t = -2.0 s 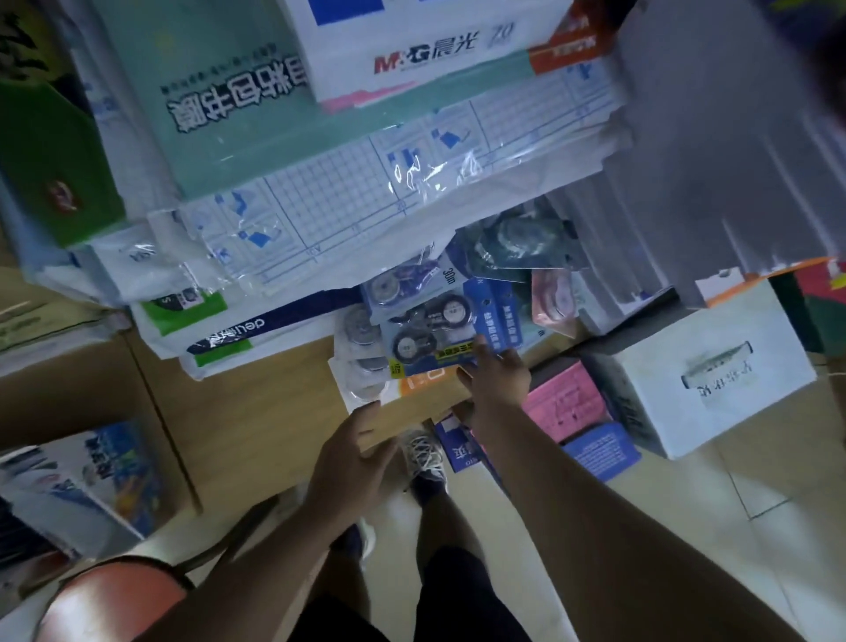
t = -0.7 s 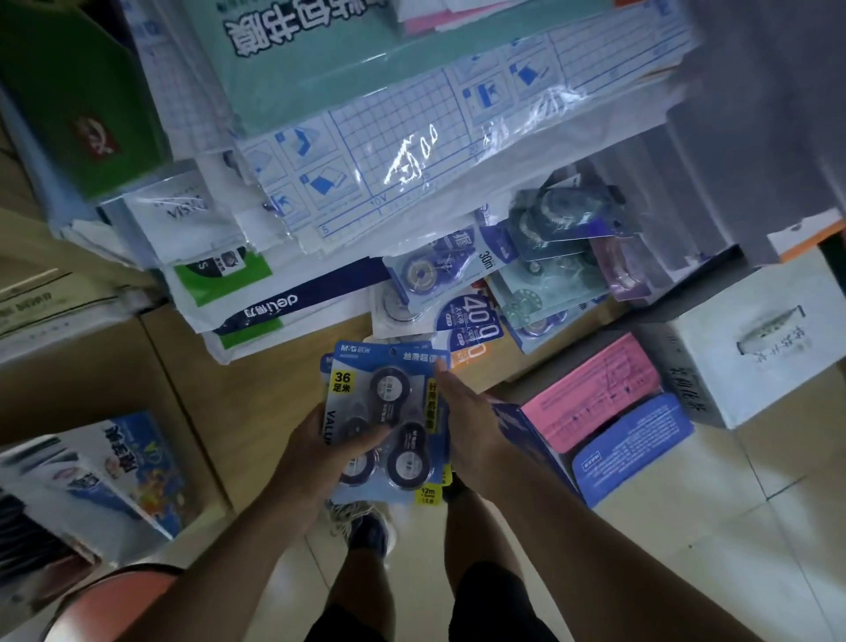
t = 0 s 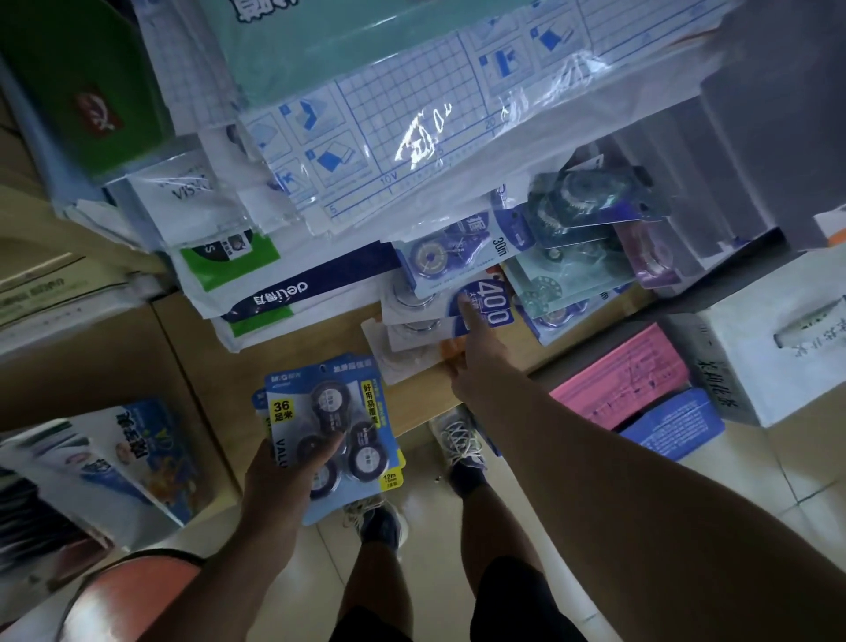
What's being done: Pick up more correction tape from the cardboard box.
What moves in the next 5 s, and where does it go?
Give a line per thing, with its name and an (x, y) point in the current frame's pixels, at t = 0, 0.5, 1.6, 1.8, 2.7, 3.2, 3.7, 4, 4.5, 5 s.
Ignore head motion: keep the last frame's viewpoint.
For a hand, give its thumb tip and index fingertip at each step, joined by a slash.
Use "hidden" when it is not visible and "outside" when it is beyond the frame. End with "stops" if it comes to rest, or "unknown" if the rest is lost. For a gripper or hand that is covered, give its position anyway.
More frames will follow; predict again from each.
blue correction tape value pack: (326, 437) (298, 436) hidden hidden hidden hidden hidden hidden hidden hidden
blue correction tape value pack: (386, 470) (363, 466) hidden hidden hidden hidden hidden hidden hidden hidden
purple and white 40m correction tape pack: (447, 302) (438, 328) hidden hidden hidden hidden hidden hidden hidden hidden
purple and white 40m correction tape pack: (420, 334) (422, 367) hidden hidden hidden hidden hidden hidden hidden hidden
orange and white 40m correction tape pack: (412, 357) (419, 397) hidden hidden hidden hidden hidden hidden hidden hidden
left hand: (350, 436)/(313, 414) (316, 441)/(273, 424) unknown
right hand: (452, 290)/(452, 327) (439, 331)/(452, 348) unknown

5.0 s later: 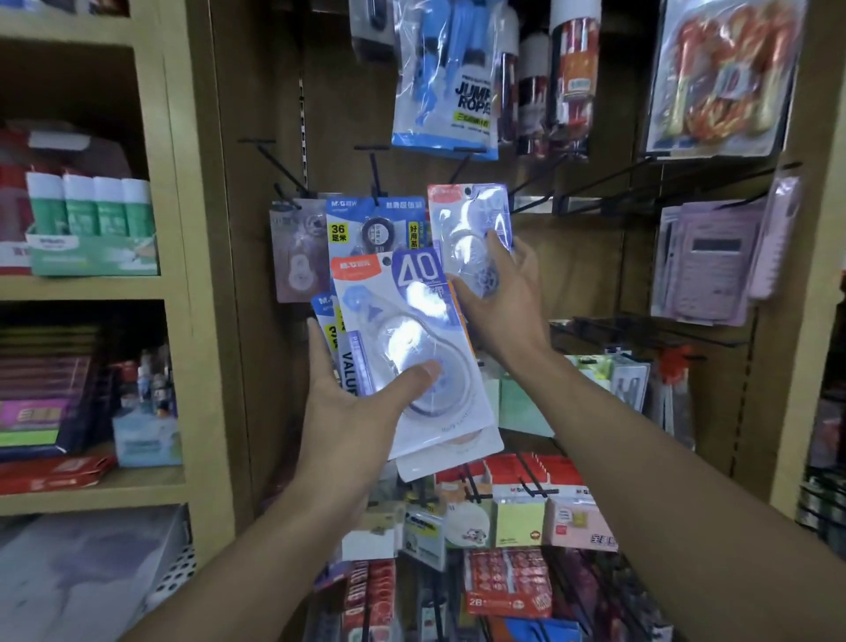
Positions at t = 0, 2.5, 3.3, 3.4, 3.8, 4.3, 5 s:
blue correction tape value pack: (344, 355) (315, 370) (322, 418) (314, 423) (313, 413) (310, 382) (305, 367)
blue correction tape value pack: (325, 327) (300, 346) (303, 406) (296, 405) (294, 398) (290, 363) (288, 342)
purple and white 40m correction tape pack: (472, 242) (457, 241) (410, 268) (410, 268) (410, 268) (410, 268) hidden
purple and white 40m correction tape pack: (410, 351) (329, 383) (334, 427) (331, 430) (384, 400) (447, 265) (446, 255)
orange and white 40m correction tape pack: (449, 455) (381, 487) (375, 534) (372, 536) (349, 450) (366, 418) (371, 398)
left hand: (442, 366)/(371, 299) (405, 398)/(348, 332) (408, 421)/(368, 393) (387, 410)/(357, 392) (391, 422)/(356, 395) (384, 403)/(340, 366) (381, 384)/(342, 345)
right hand: (448, 273)/(486, 231) (448, 284)/(466, 233) (369, 475)/(406, 384) (368, 478)/(405, 388) (403, 426)/(445, 379) (458, 305)/(480, 261) (447, 292)/(454, 248)

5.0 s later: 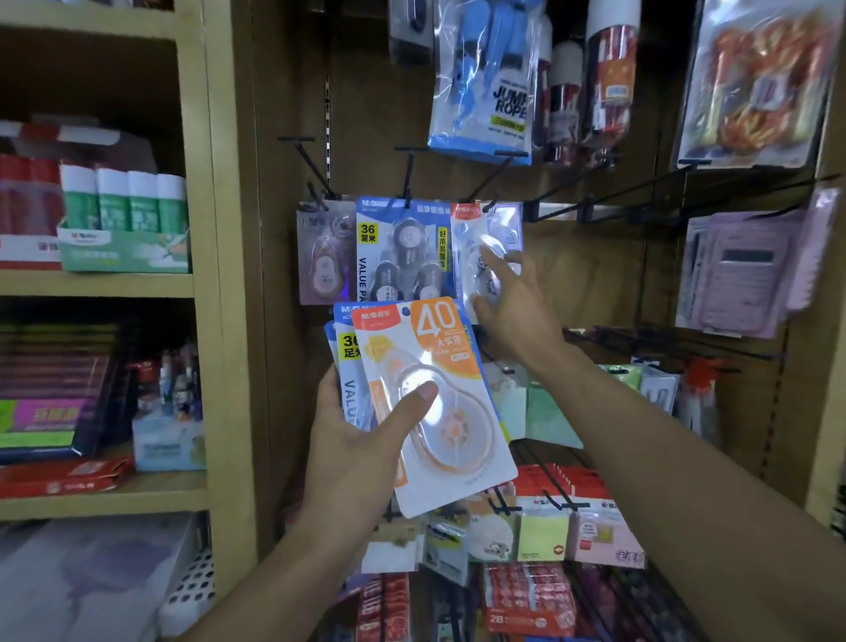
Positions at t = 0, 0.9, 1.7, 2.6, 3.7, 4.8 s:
blue correction tape value pack: (350, 371) (329, 403) (395, 450) (376, 431) (368, 427) (409, 251)
blue correction tape value pack: (333, 344) (306, 377) (309, 414) (284, 386) (277, 410) (323, 442)
orange and white 40m correction tape pack: (434, 404) (417, 427) (492, 335) (492, 258) stops
left hand: (431, 390)/(385, 349) (416, 421)/(369, 373) (420, 476)/(351, 406) (399, 456)/(339, 388) (387, 441)/(335, 401) (323, 437)/(290, 408)
right hand: (477, 298)/(485, 253) (459, 331)/(468, 286) (480, 369)/(494, 329) (481, 289)/(494, 248) (401, 449)/(427, 374) (424, 279)/(468, 228)

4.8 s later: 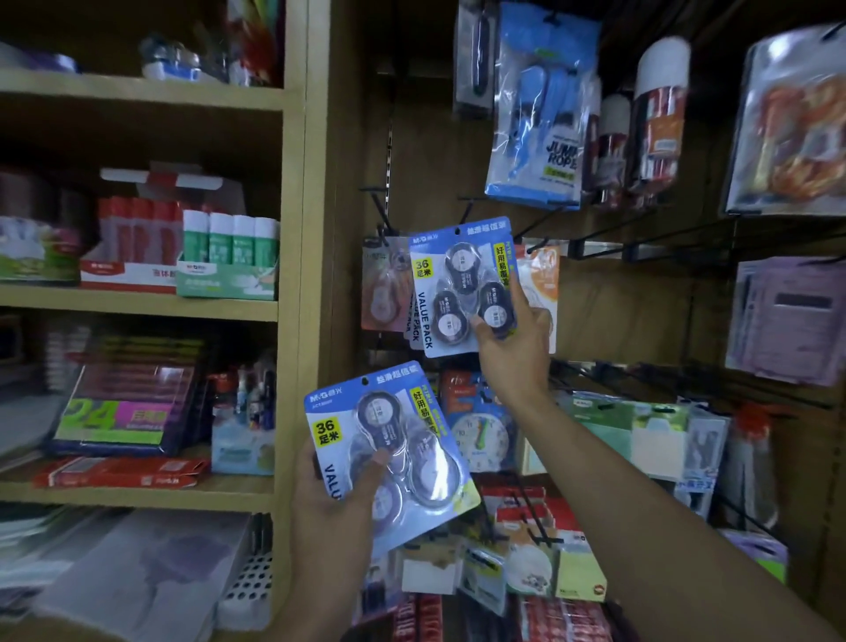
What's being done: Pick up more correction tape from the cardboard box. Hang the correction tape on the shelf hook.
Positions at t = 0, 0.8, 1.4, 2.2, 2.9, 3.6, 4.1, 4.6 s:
blue correction tape value pack: (464, 287) (458, 292) (496, 250) hidden hidden hidden hidden hidden
blue correction tape value pack: (393, 457) (414, 419) (451, 318) (468, 290) (463, 294) (462, 342) hidden hidden
left hand: (387, 453)/(363, 425) (411, 428)/(382, 392) (455, 318)/(401, 276) (463, 288)/(429, 250) (456, 307)/(439, 258) (451, 434)/(442, 397) outside outside
right hand: (477, 314)/(519, 269) (461, 321)/(492, 276) (478, 325)/(511, 275) (484, 305)/(510, 251) (461, 317)/(486, 260) (493, 430)/(489, 401) outside outside

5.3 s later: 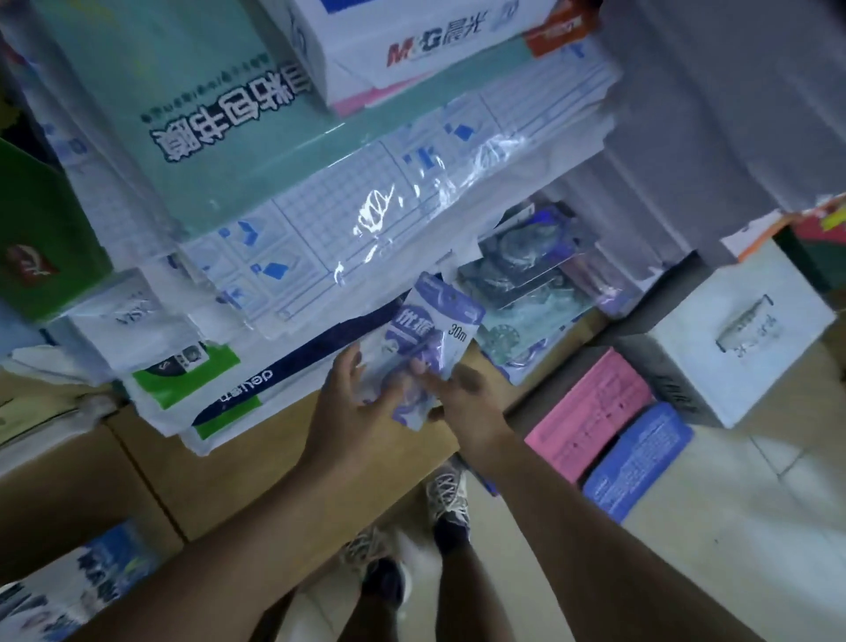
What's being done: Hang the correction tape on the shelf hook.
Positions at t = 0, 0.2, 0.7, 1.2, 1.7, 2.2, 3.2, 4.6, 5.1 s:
purple 30m correction tape pack: (420, 347) (457, 338) (487, 306) (484, 324) (520, 290) (541, 278) (519, 318) (478, 374) (478, 365)
green holographic correction tape pack: (522, 252) (522, 252) (522, 252) (526, 273) (557, 270) (551, 264) (538, 251) hidden hidden
pink holographic correction tape pack: (601, 281) (601, 281) hidden hidden hidden (566, 293) (487, 403) (406, 346) (407, 335)
left hand: (403, 374)/(374, 339) (449, 365)/(436, 353) (484, 335)/(460, 325) (478, 346)/(462, 331) (511, 307)/(491, 298) (535, 294)/(503, 305) (518, 341)/(467, 320) (485, 397)/(452, 375) (481, 390)/(450, 367)
right hand: (416, 363)/(413, 370) (519, 320)/(516, 329) (535, 305)/(531, 231) (547, 254)/(539, 251) (532, 304)/(543, 235) (563, 281)/(572, 243) (508, 317)/(494, 324) unknown

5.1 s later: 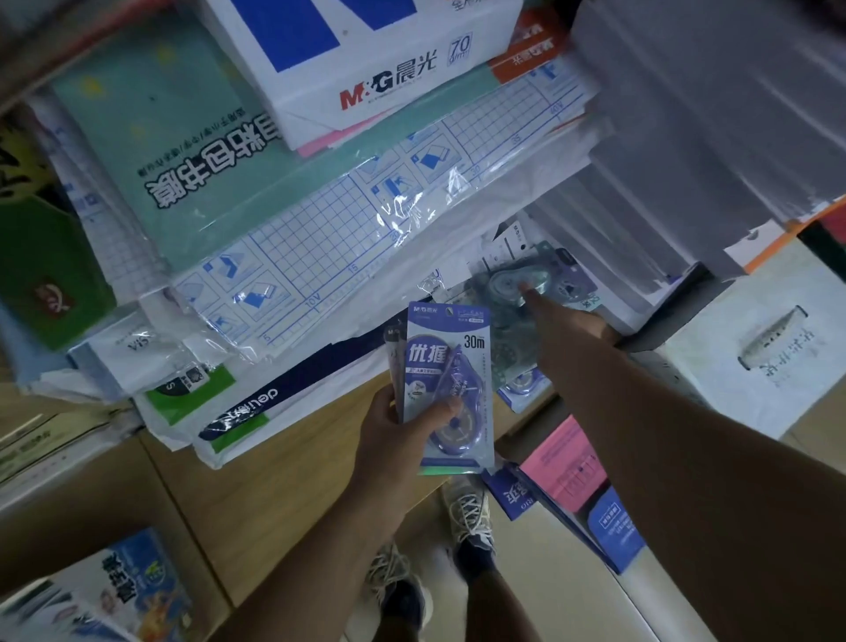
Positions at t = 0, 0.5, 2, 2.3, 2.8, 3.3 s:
purple 30m correction tape pack: (448, 387) (439, 389) (447, 337) (434, 338) (436, 339) (412, 340)
green holographic correction tape pack: hidden (572, 326) (449, 417) (441, 416) (395, 396) (372, 398)
pink holographic correction tape pack: (397, 355) (386, 359) (400, 377) (391, 381) hidden hidden
yellow 30m correction tape pack: hidden hidden (497, 271) (524, 258) (462, 430) (432, 433)
left hand: (460, 410)/(436, 387) (451, 407)/(429, 391) (463, 426)/(436, 407) (454, 417)/(429, 397) (413, 408)/(438, 400) (434, 447)/(429, 417)

